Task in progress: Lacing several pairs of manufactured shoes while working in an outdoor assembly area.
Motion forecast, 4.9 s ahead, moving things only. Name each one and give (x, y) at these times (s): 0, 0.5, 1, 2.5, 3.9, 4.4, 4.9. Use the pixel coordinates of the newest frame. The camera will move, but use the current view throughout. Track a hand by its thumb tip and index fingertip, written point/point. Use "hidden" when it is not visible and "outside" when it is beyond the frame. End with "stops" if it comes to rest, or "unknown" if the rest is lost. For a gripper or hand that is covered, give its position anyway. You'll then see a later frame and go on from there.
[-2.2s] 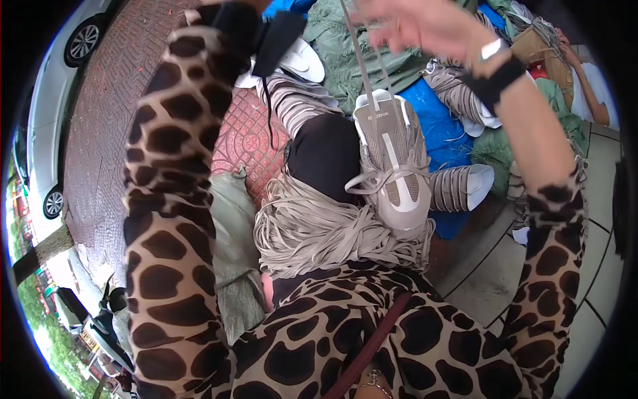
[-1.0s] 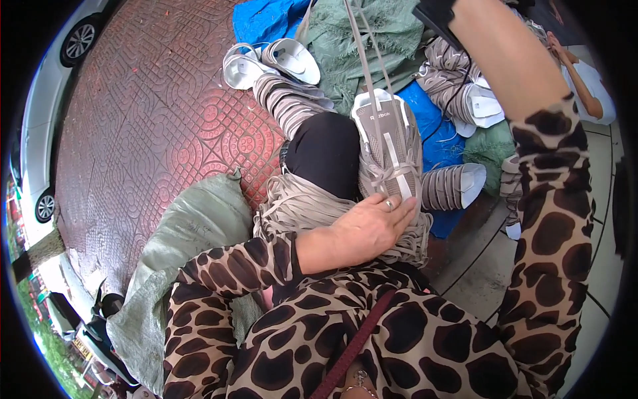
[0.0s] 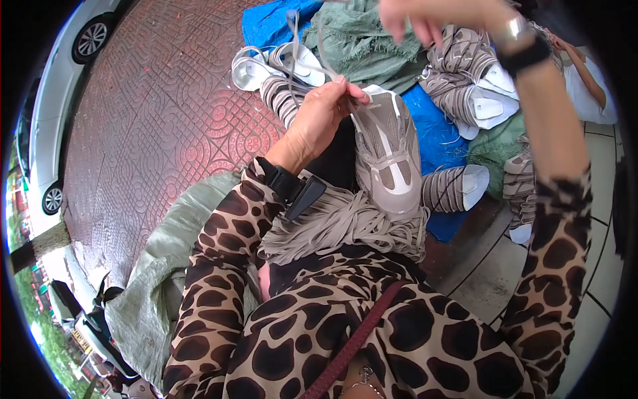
flat taupe shoelace: (364, 125) (387, 127) (385, 147) (385, 151) (386, 126) (393, 153) (372, 145)
left hand: (347, 78)/(365, 97) (372, 75)/(368, 75) (371, 161)/(370, 157) (365, 156)/(363, 164) (378, 101)/(391, 123) (282, 13)/(300, 21) (100, 213)/(99, 204)
right hand: (388, 13)/(400, 28) (384, 102)/(382, 117) (383, 103)/(378, 116) (395, 102)/(382, 114) (337, 24)/(343, 42) (511, 77)/(505, 79) unknown

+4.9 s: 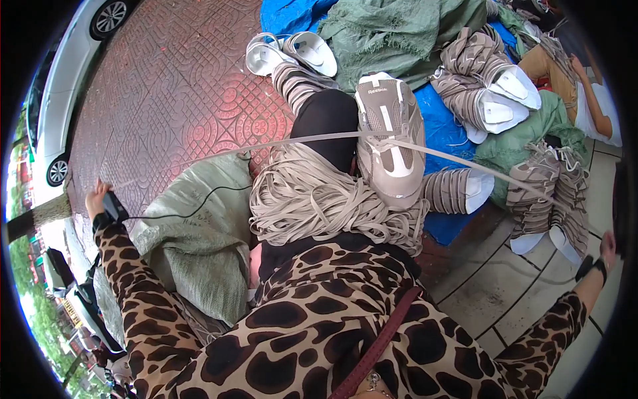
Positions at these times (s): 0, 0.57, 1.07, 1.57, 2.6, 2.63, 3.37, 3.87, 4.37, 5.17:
taupe and white sneaker upper: (391, 141) (391, 141) (391, 150) (393, 150) (393, 151) (393, 150) (396, 154) (391, 155) (395, 152) (395, 152)
flat taupe shoelace: (389, 140) (393, 143) (390, 145) (393, 145) (394, 149) (395, 148) (395, 152) (390, 155) (395, 140) (385, 101)
left hand: (72, 187)/(73, 176) (324, 98)/(323, 99) (362, 144)/(353, 145) (367, 151)/(357, 153) (373, 153)/(363, 158) (374, 150)/(365, 156) (371, 153)/(381, 134) (371, 148)/(362, 140) (401, 82)/(391, 81) unknown
right hand: (595, 230)/(592, 217) (452, 143)/(444, 144) (415, 143)/(417, 149) (418, 140)/(422, 149) (411, 138)/(417, 150) (410, 139)/(415, 150) (417, 152)/(417, 134) (412, 154)/(414, 146) (412, 80)/(414, 83) (392, 43)/(382, 59)

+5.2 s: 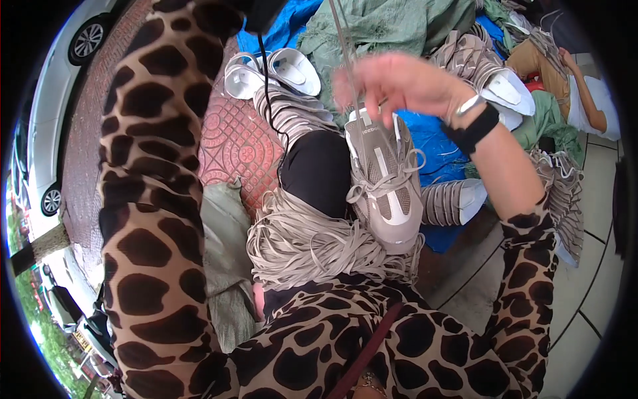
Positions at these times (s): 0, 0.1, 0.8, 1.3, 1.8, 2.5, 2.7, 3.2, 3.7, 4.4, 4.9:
flat taupe shoelace: (363, 135) (380, 138) (377, 148) (395, 152) (390, 158) (391, 172) (392, 174) (392, 177) (392, 174) (377, 155) (388, 154)
right hand: (357, 68)/(352, 88) (373, 60)/(371, 78) outside/(352, 13) (381, 100)/(380, 113) (375, 100)/(373, 114) (400, 184)/(403, 174) (402, 185)/(407, 177) (398, 188)/(401, 186) (421, 143)/(410, 154) outside/(384, 0) outside/(389, 10)

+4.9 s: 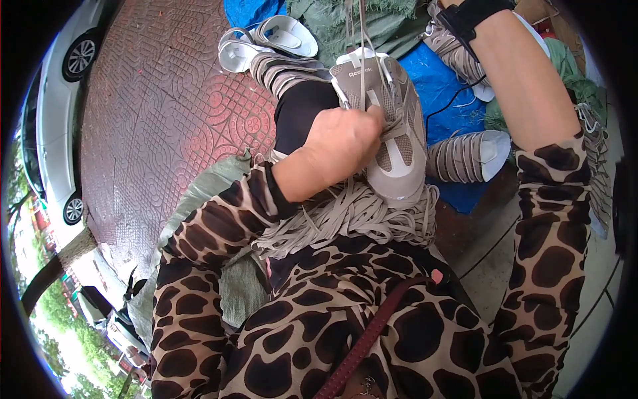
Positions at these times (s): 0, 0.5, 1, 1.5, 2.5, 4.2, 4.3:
flat taupe shoelace: (375, 95) (368, 98) (381, 89) (382, 87) (377, 75) (379, 119) (379, 120)
left hand: (364, 133)/(361, 121) (360, 115)/(348, 104) (374, 123)/(383, 116) (371, 127)/(380, 118) (385, 122)/(381, 118) (365, 130)/(358, 128) (363, 130)/(356, 125)

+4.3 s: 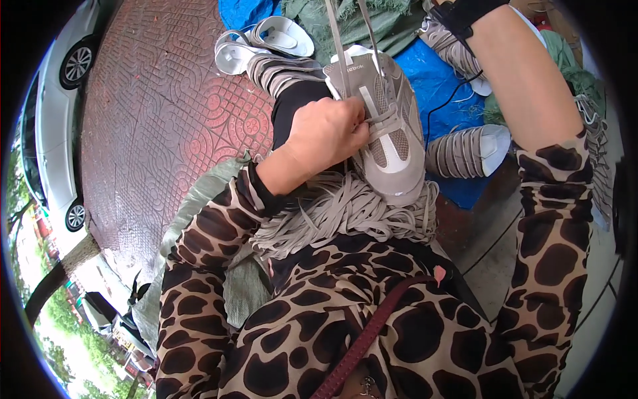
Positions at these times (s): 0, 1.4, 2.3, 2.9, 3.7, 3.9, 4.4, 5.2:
flat taupe shoelace: (377, 117) (385, 99) (380, 107) (375, 112) (346, 85) (345, 91) (377, 106) (380, 104)
left hand: (362, 127)/(354, 123) (369, 143)/(366, 137) (376, 126)/(366, 117) (369, 129)/(366, 131) (323, 33)/(347, 50) (271, 30)/(301, 34) (107, 121)/(127, 105) (308, 91)/(312, 94)
right hand: outside outside outside outside outside (333, 31)/(344, 45) unknown

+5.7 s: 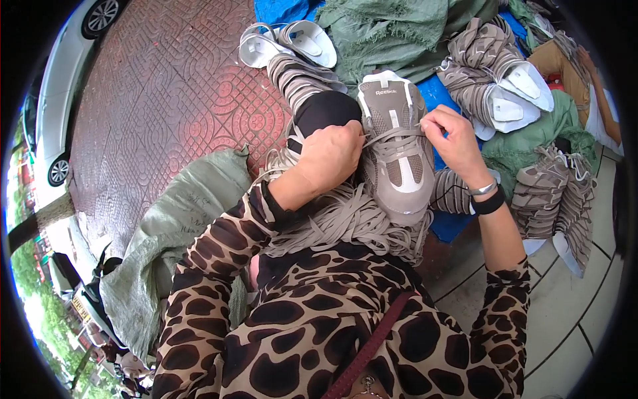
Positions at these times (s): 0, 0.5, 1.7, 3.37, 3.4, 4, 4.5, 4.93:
flat taupe shoelace: (395, 136) (396, 141) (398, 138) (395, 131) (396, 131) (402, 116) (409, 108) (391, 81)
left hand: (362, 138)/(352, 141) (370, 144)/(359, 146) (380, 91)/(375, 92) (378, 139)/(368, 135) (378, 138)/(369, 134) (385, 160)/(379, 155) (404, 140)/(396, 127) (393, 123)/(388, 118)
right hand: (424, 127)/(428, 129) (421, 130)/(429, 135) (403, 49)/(402, 56) outside outside outside outside outside

